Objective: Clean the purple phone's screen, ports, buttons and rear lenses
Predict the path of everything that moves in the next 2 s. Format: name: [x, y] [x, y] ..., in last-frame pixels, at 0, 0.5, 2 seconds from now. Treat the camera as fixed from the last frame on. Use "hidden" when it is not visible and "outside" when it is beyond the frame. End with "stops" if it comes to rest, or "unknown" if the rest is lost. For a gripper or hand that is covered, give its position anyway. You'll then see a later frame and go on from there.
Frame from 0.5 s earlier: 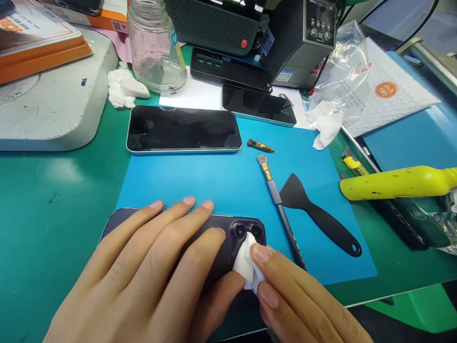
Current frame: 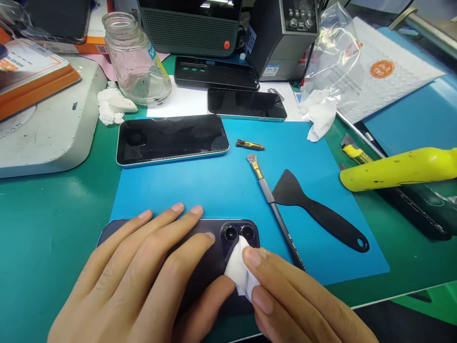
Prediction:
white cleaning wipe: hidden [275, 273] [248, 276]

